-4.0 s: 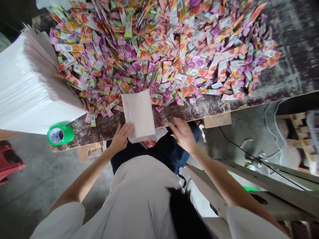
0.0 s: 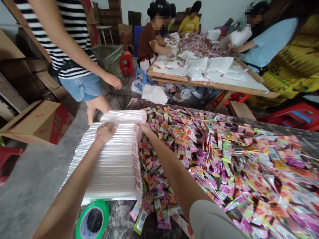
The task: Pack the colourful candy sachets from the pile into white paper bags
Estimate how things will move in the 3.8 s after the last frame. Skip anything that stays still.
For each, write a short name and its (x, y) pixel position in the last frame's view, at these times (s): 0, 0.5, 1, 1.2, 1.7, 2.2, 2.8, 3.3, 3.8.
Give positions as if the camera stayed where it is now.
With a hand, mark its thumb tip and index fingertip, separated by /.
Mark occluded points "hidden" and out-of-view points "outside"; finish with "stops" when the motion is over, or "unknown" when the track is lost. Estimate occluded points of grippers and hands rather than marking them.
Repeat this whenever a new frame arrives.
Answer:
stack of white paper bags: (112, 158) (112, 156) (114, 146) stops
white paper bag: hidden hidden hidden hidden (99, 221) outside outside outside outside
handful of colourful candy sachets: hidden hidden hidden hidden hidden hidden hidden (168, 195) (174, 189)
bunch of colourful candy sachets: hidden hidden hidden hidden hidden hidden hidden (241, 227) (247, 231)
left hand: (115, 127)/(113, 124) (108, 128)/(107, 121) (60, 203)/(55, 191) (75, 231)/(67, 217) (103, 233)/(99, 230) outside outside (176, 201)/(171, 195) (184, 195)/(178, 187)

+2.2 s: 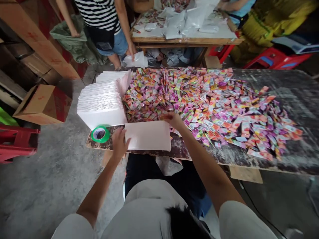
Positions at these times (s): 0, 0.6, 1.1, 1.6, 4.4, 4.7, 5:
white paper bag: (148, 136) (152, 147) stops
handful of colourful candy sachets: hidden hidden (140, 114) (144, 110) (153, 115) (183, 109) (183, 110)
bunch of colourful candy sachets: hidden hidden (181, 121) (182, 121) (201, 125) (195, 116) (198, 116)
left hand: (130, 138)/(127, 130) (147, 138)/(148, 136) (145, 116)/(143, 114) (149, 112)/(147, 111) (160, 115)/(156, 116) (189, 114)/(186, 113) (188, 114)/(185, 113)
right hand: (164, 118)/(163, 117) (169, 134)/(171, 129) (176, 123)/(176, 122) (179, 121)/(180, 119) (193, 122)/(196, 123) (188, 117)/(190, 120) (191, 118)/(192, 119)

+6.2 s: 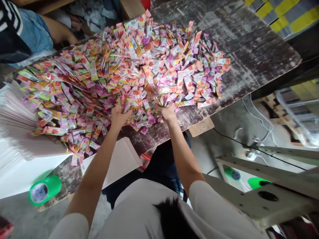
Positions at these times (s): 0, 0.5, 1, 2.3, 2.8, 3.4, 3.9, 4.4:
white paper bag: (114, 163) (114, 163) (114, 163) (114, 163) (114, 163) (112, 166) (110, 161) (107, 166)
handful of colourful candy sachets: (124, 104) (130, 96) hidden (123, 94) (130, 134) hidden hidden hidden
bunch of colourful candy sachets: (164, 102) (160, 105) (180, 112) (176, 103) (146, 137) (152, 138) (128, 145) (127, 149)
left hand: (130, 109)/(127, 107) (136, 100)/(135, 98) unknown
right hand: (153, 106)/(157, 102) (150, 109)/(152, 108) (171, 113)/(171, 108) (165, 107)/(167, 99) (134, 156)/(131, 134) (143, 146)/(146, 134) (134, 144)/(133, 136) (131, 150)/(127, 143)

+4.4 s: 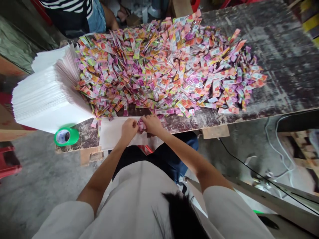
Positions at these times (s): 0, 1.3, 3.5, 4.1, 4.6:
white paper bag: (122, 132) (119, 112) (114, 113) (114, 111) (115, 111)
bunch of colourful candy sachets: (142, 125) (138, 121) (131, 132) (131, 129) (135, 125)
left hand: (136, 124)/(138, 124) (135, 126)/(134, 123) (128, 128)/(128, 126) (127, 123)/(129, 125) (128, 129)/(132, 127)
right hand: (145, 127)/(143, 120) (140, 126)/(145, 113) (134, 125)/(135, 123) (135, 124)/(136, 122) (131, 130)/(136, 117)

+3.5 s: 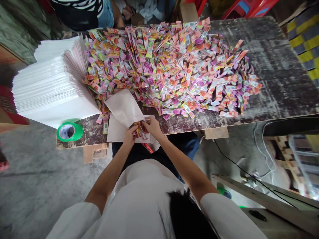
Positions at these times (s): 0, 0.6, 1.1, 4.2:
white paper bag: (125, 110) (124, 107) (127, 107) (140, 117)
bunch of colourful candy sachets: (140, 129) (140, 126) (146, 122) hidden
left hand: (138, 125)/(136, 123) (136, 120)/(138, 122) (139, 125)/(141, 124) (142, 128)/(141, 128)
right hand: (143, 122)/(143, 120) (145, 122)/(145, 119) (141, 127)/(146, 114) unknown

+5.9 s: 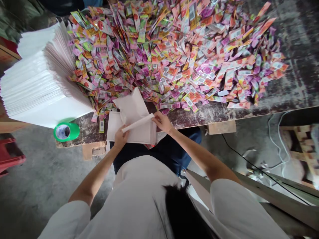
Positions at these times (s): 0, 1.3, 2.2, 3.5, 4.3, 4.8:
handful of pink and purple candy sachets: hidden hidden (112, 98) (123, 110) (117, 99) (94, 78)
handful of colourful candy sachets: hidden hidden (152, 97) (145, 96) (153, 88) (163, 82)
left hand: (129, 131)/(130, 126) (122, 122)/(124, 119) (116, 99)/(115, 94) (117, 112)/(122, 109) (119, 100)/(118, 97) (102, 80)/(100, 79)

